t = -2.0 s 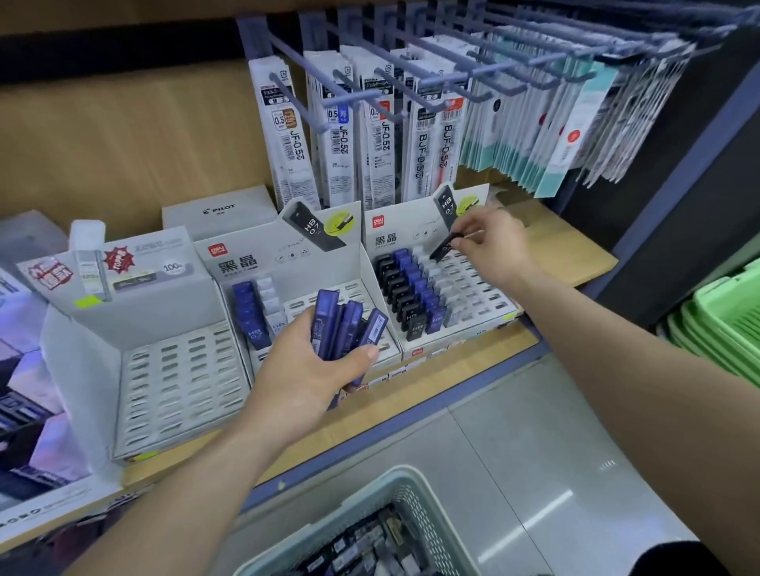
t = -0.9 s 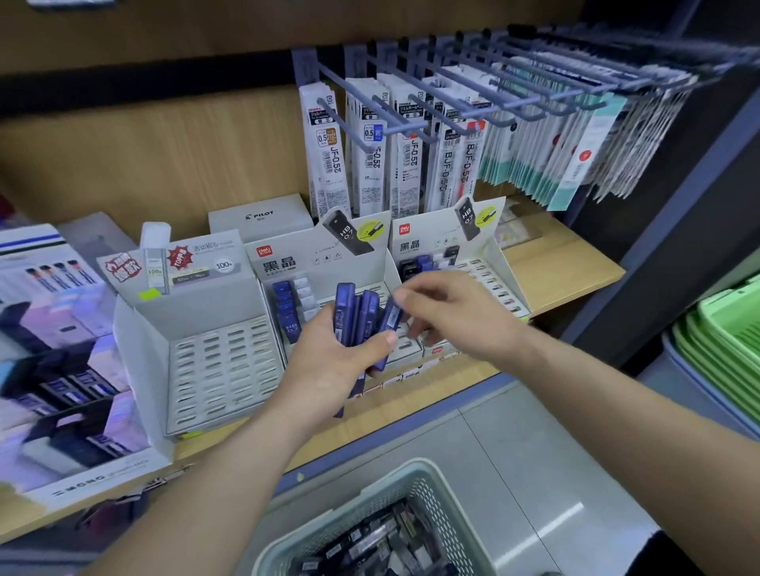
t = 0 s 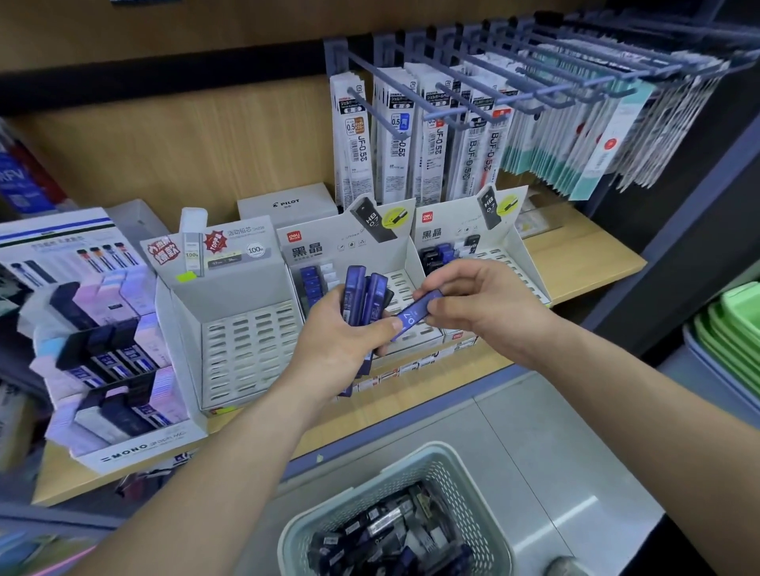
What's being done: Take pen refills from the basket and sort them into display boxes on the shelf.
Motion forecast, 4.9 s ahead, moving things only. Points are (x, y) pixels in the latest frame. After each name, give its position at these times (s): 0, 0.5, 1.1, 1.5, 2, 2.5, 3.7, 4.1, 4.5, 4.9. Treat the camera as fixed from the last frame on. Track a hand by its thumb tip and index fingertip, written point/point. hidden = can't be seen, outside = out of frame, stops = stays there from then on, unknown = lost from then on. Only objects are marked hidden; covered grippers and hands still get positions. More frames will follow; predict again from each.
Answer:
bunch of blue and black refill cases: (365, 304) (388, 301) (400, 306) (391, 306) (393, 307) (398, 311) (399, 321) (369, 330) (282, 355) (273, 355)
blue lead refill case: (414, 312) (455, 336) (498, 240) (489, 242) stops
blue lead refill case: hidden hidden hidden hidden hidden hidden (441, 333) (429, 302) (326, 316) (310, 317)
left hand: (399, 316)/(383, 303) (420, 312)/(404, 301) (429, 320)/(412, 310) (421, 318)/(405, 308) (422, 320)/(406, 310) (429, 326)/(408, 319) (432, 318)/(418, 312) (400, 336)/(385, 330) (313, 367)/(296, 362) (302, 365)/(286, 360)
right hand: (428, 310)/(424, 294) (460, 342)/(432, 300) (510, 234)/(509, 226) (504, 232)/(496, 228) (497, 235)/(488, 230) (480, 264)/(474, 270) (445, 303)/(429, 296) (443, 282)/(440, 269) (354, 301)/(348, 295) (340, 299)/(331, 289)

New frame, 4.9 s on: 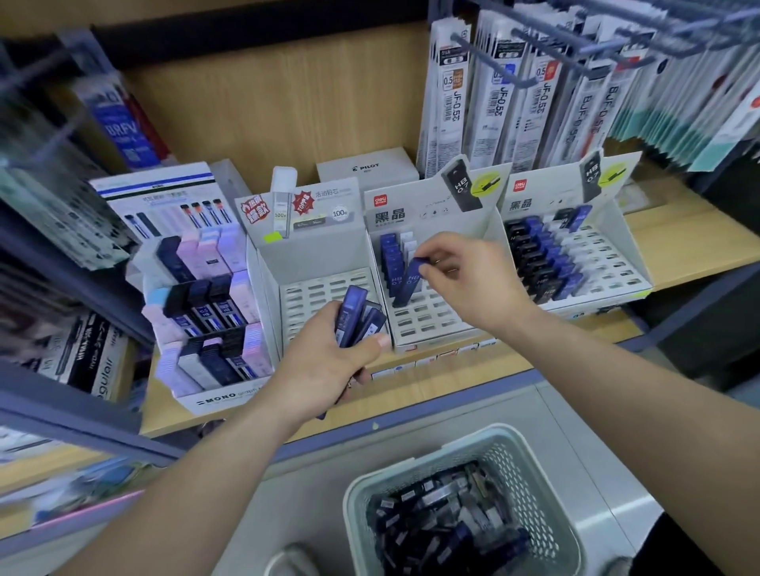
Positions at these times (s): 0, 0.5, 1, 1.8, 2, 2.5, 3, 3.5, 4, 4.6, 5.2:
bunch of blue and black refill cases: (359, 319) (363, 318) (361, 317) (380, 297) (379, 292) (371, 281) (367, 295) (354, 312) (357, 312) (384, 300) (436, 294)
blue lead refill case: hidden hidden hidden (434, 303) (442, 297) (438, 305) (431, 308) (411, 292) (401, 295) (414, 288) (414, 288)
black lead refill case: hidden hidden hidden hidden hidden hidden hidden hidden hidden (420, 294) (476, 293)
blue lead refill case: hidden hidden hidden (371, 290) (369, 286) (360, 276) (358, 290) (346, 307) (348, 308) (379, 297) (428, 289)
left hand: (387, 332)/(370, 325) (391, 329)/(376, 322) (390, 327)/(375, 317) (414, 300)/(401, 299) (412, 295)/(402, 295) (404, 292)/(393, 286) (396, 309)/(384, 306) (382, 328)/(366, 323) (385, 330)/(369, 326) (412, 303)/(416, 304) (471, 314)/(458, 306)
right hand: (424, 268)/(415, 258) (415, 273)/(403, 261) (403, 271)/(401, 274) (459, 266)/(454, 276) (472, 263)/(466, 269) (465, 325)/(460, 306) (436, 290)/(429, 267) (420, 275)/(418, 272) (406, 284)/(393, 276) (433, 284)/(427, 276) (480, 288)/(490, 260)

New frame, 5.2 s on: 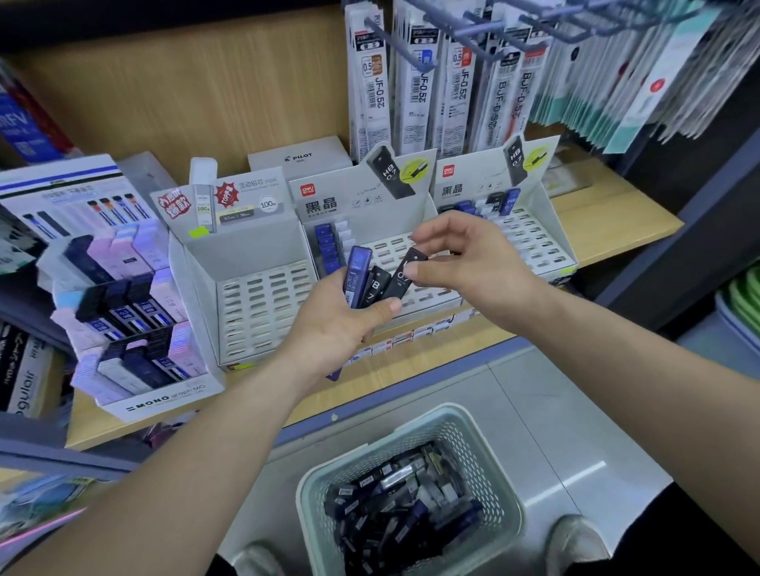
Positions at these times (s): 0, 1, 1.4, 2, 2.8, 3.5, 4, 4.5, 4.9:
bunch of blue and black refill cases: (365, 280) (441, 257) (429, 257) (428, 259) (395, 261) (425, 260) stops
black lead refill case: (403, 277) (532, 209) (514, 207) hidden hidden hidden hidden hidden hidden
blue lead refill case: (356, 276) (438, 251) (426, 251) (426, 253) (432, 243) (539, 194) (524, 203) (515, 205) (529, 197)
black lead refill case: hidden hidden hidden hidden (408, 253) (435, 256) stops
black lead refill case: hidden hidden hidden hidden (389, 262) (419, 261) (422, 261) stops
left hand: (400, 298)/(387, 291) (461, 269)/(442, 276) (448, 268)/(433, 274) (448, 271)/(440, 277) (415, 256)/(414, 261) (444, 266)/(441, 265) (445, 264)/(444, 263) (445, 259)/(444, 264) (446, 266)/(448, 266)
right hand: (405, 272)/(413, 244) (548, 200)/(548, 194) (528, 202)/(521, 198) (477, 207)/(472, 209) (438, 222)/(437, 227) (551, 181)/(553, 167) (538, 198)/(531, 192) (524, 204)/(516, 195) (443, 252)/(438, 247)

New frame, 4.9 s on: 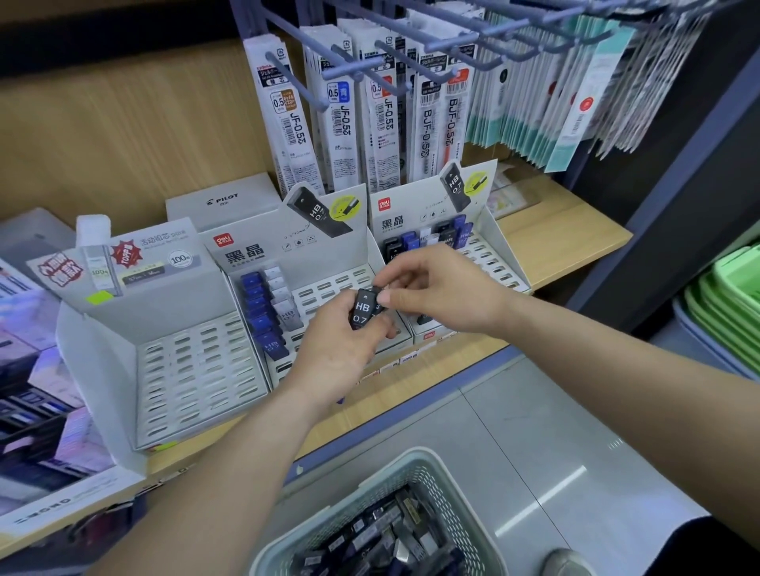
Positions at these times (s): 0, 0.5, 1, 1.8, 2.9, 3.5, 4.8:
black lead refill case: (379, 298) (429, 231) (461, 243) hidden hidden hidden hidden
black lead refill case: (362, 309) (357, 310) (359, 314) (364, 312) (467, 248) (460, 249) (460, 249)
blue lead refill case: hidden hidden hidden hidden (352, 358) (348, 357) (382, 321)
left hand: (387, 310)/(388, 311) (379, 307)/(384, 308) (384, 316)/(386, 308) (388, 322)/(390, 313) (355, 335)/(388, 313) (354, 330)/(384, 309) (367, 320)/(368, 286)
right hand: (380, 296)/(376, 290) (453, 218)/(452, 209) (474, 239)/(467, 234) (386, 277)/(381, 276) (478, 243)/(470, 240) (467, 243)/(459, 233) (398, 324)/(396, 303)

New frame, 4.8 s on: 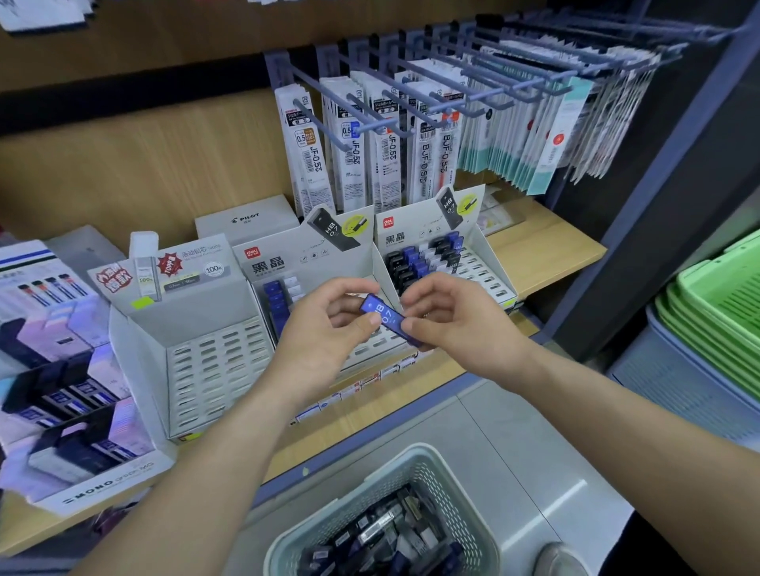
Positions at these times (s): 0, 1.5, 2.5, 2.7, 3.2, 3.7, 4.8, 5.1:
blue lead refill case: (391, 319) (464, 252) hidden hidden hidden hidden hidden hidden
pale green plastic basket: (384, 523) (384, 523) (381, 570) (378, 568) (375, 561) stops
left hand: (378, 319)/(379, 290) (405, 346)/(394, 317) outside/(372, 549) outside/(383, 550) (391, 558)/(388, 545) (433, 544)/(417, 531) (446, 558)/(419, 529) (434, 552)/(421, 532)
right hand: (404, 322)/(402, 305) (471, 248)/(462, 248) (460, 509)/(464, 484) (455, 494)/(456, 483) (448, 482)/(451, 480) (449, 482)/(456, 485) stops

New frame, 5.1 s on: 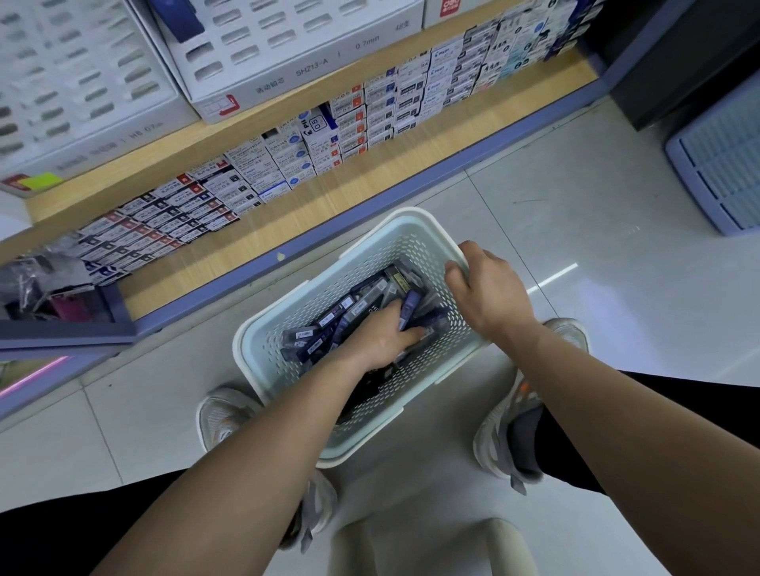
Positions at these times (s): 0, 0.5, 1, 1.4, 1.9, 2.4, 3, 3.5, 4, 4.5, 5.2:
bunch of blue and clear refill cases: (413, 312) (377, 307) (369, 321) (378, 315) (376, 302) (374, 298) (370, 295) (366, 283) (343, 267) (326, 109) outside
clear lead refill case: hidden hidden (370, 363) (378, 358) (378, 331) (381, 329) (390, 320) (392, 319) (425, 305) (669, 93) outside
left hand: (426, 328)/(412, 311) (386, 326)/(374, 309) (390, 338)/(385, 306) (405, 333)/(397, 313) (394, 304)/(385, 290) (390, 297)/(387, 292) (386, 293)/(384, 283) (388, 286)/(378, 275) (366, 269)/(360, 261) (392, 116)/(373, 84) outside
right hand: (452, 260)/(459, 265) (452, 252)/(462, 225) (383, 272)/(372, 284) (387, 273)/(376, 289) (396, 277)/(391, 281) (395, 295)/(396, 281) (397, 292)/(396, 273) (397, 289)/(406, 275) (417, 249)/(408, 237) outside outside

